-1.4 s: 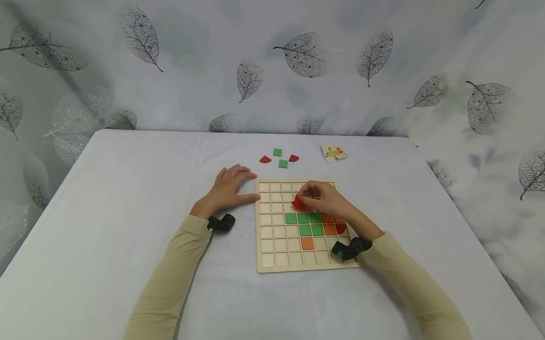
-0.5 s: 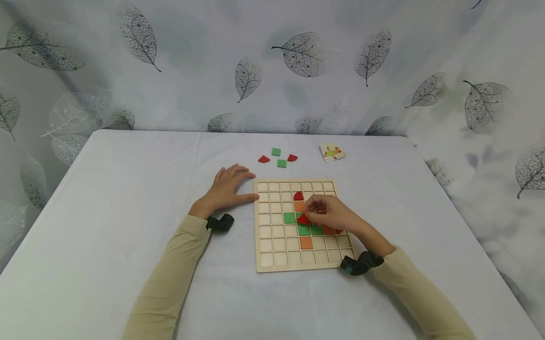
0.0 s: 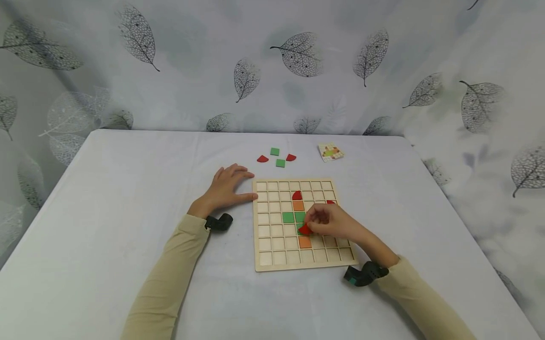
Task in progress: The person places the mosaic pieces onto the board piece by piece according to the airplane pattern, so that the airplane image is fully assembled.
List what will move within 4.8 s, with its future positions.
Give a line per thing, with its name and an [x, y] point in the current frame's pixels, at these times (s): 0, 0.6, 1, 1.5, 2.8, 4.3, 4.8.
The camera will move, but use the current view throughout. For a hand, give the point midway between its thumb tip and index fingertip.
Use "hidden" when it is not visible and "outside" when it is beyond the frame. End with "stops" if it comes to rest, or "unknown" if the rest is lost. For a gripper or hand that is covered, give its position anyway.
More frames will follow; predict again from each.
red quarter-circle tile: [305, 230] [307, 247] [308, 255] stops
right hand: [310, 225] [312, 242] [312, 249] [316, 259] [314, 260] [300, 216] [296, 206]

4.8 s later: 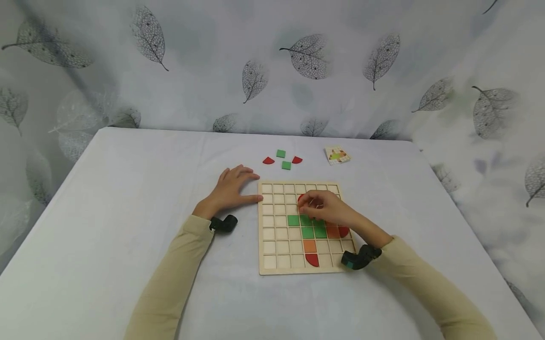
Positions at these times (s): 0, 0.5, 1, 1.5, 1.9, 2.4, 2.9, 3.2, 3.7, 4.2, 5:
green square tile: [286, 165] [286, 165] [286, 165] [286, 165] [286, 165] [285, 165] [287, 168] [289, 171] [291, 173] [290, 174] [289, 190]
right hand: [302, 209] [295, 195] [290, 187] [292, 179] [290, 174] [290, 168] [289, 170] [290, 172] [293, 174] [294, 176] [293, 191]

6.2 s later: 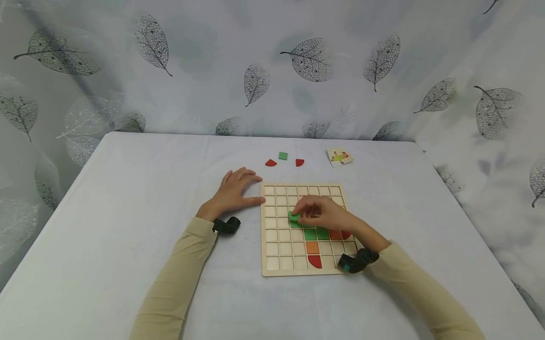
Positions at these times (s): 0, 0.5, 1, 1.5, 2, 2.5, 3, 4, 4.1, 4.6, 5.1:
green square tile: [294, 216] [297, 230] stops
right hand: [298, 219] [300, 233] [301, 238] [299, 237] [297, 223] [295, 210] [295, 195] [292, 176] [292, 175] [293, 165] [290, 160]

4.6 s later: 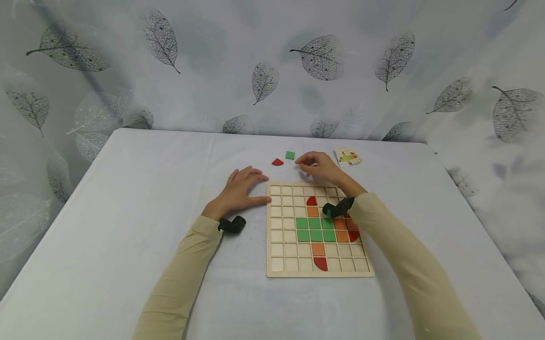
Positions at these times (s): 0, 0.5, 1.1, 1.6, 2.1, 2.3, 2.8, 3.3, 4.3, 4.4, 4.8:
green square tile: [290, 155] [290, 155] [290, 156] [290, 161] [291, 165] [292, 166] [294, 170] [295, 175] [289, 195] [289, 199] [292, 209]
right hand: [301, 165] [298, 160] [292, 159] [292, 164] [295, 165] [296, 167] [298, 171] [298, 176] [294, 196] [293, 199] [295, 211]

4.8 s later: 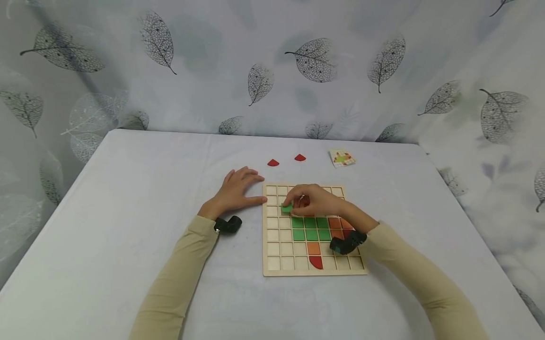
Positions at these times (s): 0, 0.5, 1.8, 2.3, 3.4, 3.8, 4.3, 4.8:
green square tile: [287, 209] [286, 221] [286, 234] stops
right hand: [290, 210] [290, 223] [286, 237] [287, 233] [291, 208] [294, 198] [297, 188] [299, 180]

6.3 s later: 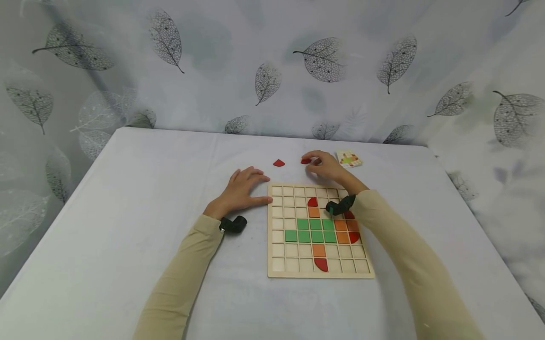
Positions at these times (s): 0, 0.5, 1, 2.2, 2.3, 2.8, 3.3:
red quarter-circle tile: [306, 161] [305, 166] [305, 167] [308, 173] [308, 173] [308, 176] [308, 178]
right hand: [307, 163] [306, 166] [307, 170] [311, 176] [312, 176] [312, 179] [311, 181]

